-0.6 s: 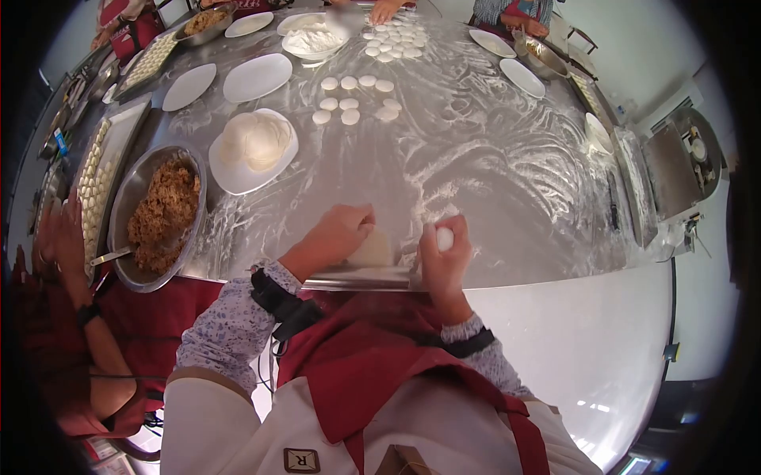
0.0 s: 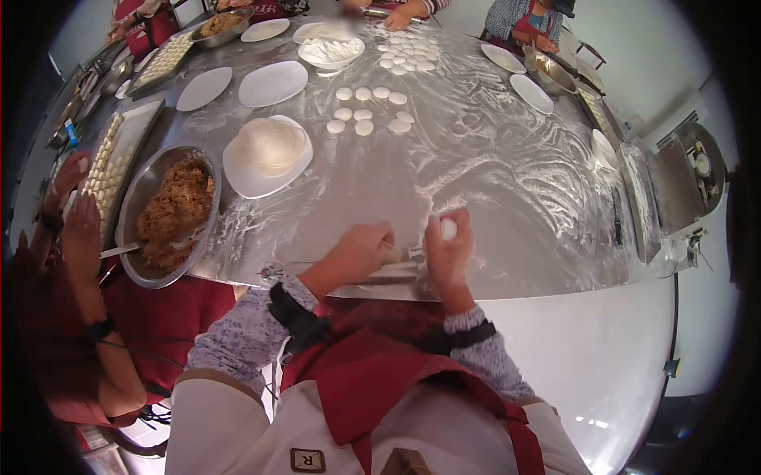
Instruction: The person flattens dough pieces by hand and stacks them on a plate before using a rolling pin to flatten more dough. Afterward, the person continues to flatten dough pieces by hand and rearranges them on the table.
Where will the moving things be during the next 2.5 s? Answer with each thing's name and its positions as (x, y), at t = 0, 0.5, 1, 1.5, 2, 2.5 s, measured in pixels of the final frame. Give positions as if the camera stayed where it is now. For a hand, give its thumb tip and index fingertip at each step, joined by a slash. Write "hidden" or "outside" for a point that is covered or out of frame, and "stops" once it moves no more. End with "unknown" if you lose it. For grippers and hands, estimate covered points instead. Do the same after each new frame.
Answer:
metal rolling pin with white handle: (378, 273) (364, 270) (361, 279) (376, 268) (363, 270) (363, 270)
flat round dough wrapper: (390, 254) (341, 211) (293, 169) (271, 146) stops
left hand: (386, 246)/(388, 241) (391, 253)/(392, 246) (279, 168)/(268, 142) (363, 275)/(361, 241) (371, 253)/(369, 208) (402, 143)/(377, 111)
right hand: (432, 221)/(441, 223) (432, 218)/(439, 221) (436, 235)/(443, 238) (443, 228)/(442, 228) (521, 265)/(531, 250) (522, 260)/(528, 240)

